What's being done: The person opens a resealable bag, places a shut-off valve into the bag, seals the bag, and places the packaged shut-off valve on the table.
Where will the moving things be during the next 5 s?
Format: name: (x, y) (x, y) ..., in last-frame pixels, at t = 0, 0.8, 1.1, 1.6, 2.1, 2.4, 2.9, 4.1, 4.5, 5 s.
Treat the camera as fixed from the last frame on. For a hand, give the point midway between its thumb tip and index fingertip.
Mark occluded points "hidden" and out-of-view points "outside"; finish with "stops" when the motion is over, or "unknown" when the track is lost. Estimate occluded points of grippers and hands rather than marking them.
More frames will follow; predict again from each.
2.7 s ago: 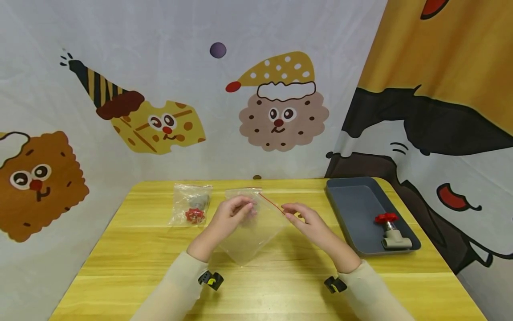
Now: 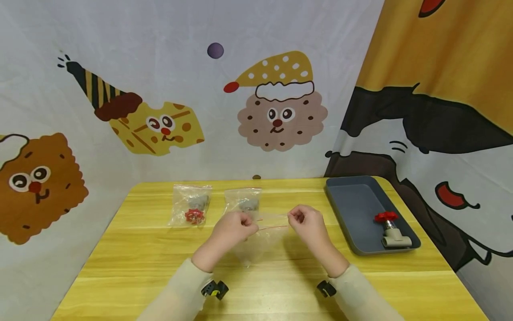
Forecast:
clear resealable bag with red seal: (260, 240) (262, 239) (259, 243) (257, 241) (255, 238) (255, 234) (255, 229) stops
left hand: (250, 230) (253, 205) (256, 209) (260, 208) (264, 206) (267, 205) (267, 205) (263, 206) stops
right hand: (289, 217) (290, 218) (287, 220) (277, 221) (274, 222) (278, 222) (272, 224) (316, 205) (343, 207) (368, 214)

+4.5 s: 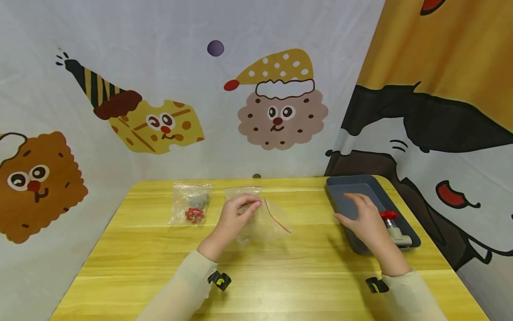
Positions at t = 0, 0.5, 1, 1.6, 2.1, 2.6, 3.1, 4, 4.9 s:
shut-off valve with red handwheel: (393, 230) (391, 229) (390, 228) (391, 228) (390, 228) (382, 222) (375, 212) (356, 205) (332, 205)
right hand: (343, 206) (368, 213) (386, 225) (392, 235) (393, 235) (385, 227) (376, 217) (359, 207) (342, 206)

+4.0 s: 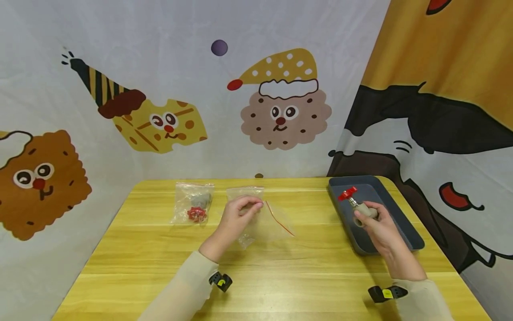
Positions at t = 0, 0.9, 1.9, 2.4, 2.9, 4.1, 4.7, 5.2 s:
shut-off valve with red handwheel: (359, 206) (335, 206) (314, 207) (301, 207) (295, 211) (285, 222) (281, 222) (274, 228)
left hand: (263, 205) (265, 205) (269, 207) (271, 205) (270, 204) (273, 208) (278, 209) (277, 209)
right hand: (362, 208) (345, 207) (322, 212) (309, 214) (302, 218) (291, 218) (285, 218) (280, 224)

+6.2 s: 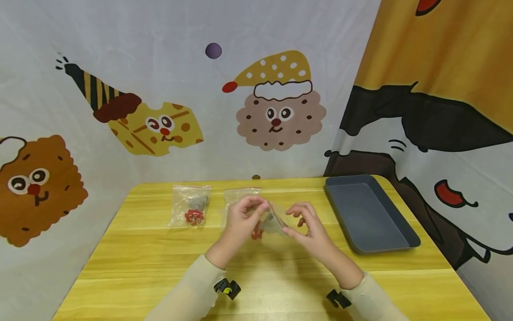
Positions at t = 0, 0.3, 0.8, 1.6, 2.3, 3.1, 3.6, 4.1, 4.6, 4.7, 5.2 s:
shut-off valve with red handwheel: (265, 226) (263, 224) (268, 223) (266, 230) (265, 233) (265, 236) stops
left hand: (269, 206) (265, 202) (257, 201) (257, 201) (260, 203) (267, 208) (267, 207) stops
right hand: (286, 222) (290, 228) (300, 222) (309, 216) (307, 216) (270, 211) (269, 209) (269, 210) (274, 213) stops

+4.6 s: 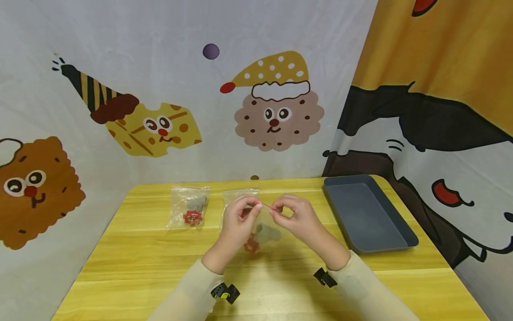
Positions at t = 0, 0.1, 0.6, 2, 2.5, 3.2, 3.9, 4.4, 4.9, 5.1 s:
left hand: (264, 206) (263, 206) (262, 206) (258, 205) (258, 204) (256, 205) (253, 203) stops
right hand: (272, 214) (273, 214) (274, 215) (279, 219) (282, 221) (283, 220) (287, 222) (293, 224) (297, 224) (298, 225)

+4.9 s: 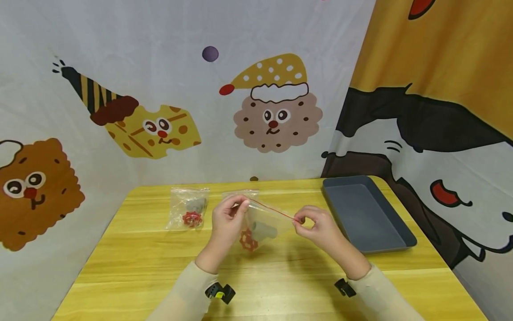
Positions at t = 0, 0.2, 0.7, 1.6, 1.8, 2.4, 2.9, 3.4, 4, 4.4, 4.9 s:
clear resealable bag with red seal: (261, 228) (261, 228) (262, 229) (268, 231) (268, 231) (269, 231) (275, 228) (288, 223) (283, 220) stops
shut-off valve with red handwheel: (256, 235) (257, 236) (258, 236) (261, 237) (261, 238) (261, 239) (266, 238) (280, 233) (281, 229) (284, 226) (285, 225)
left hand: (251, 202) (250, 202) (250, 202) (264, 207) (266, 208) (269, 208) (276, 206) (291, 200) (293, 194) (294, 196) (290, 195)
right hand: (296, 225) (297, 225) (299, 226) (304, 226) (308, 225) (364, 208) (405, 221) (413, 228) stops

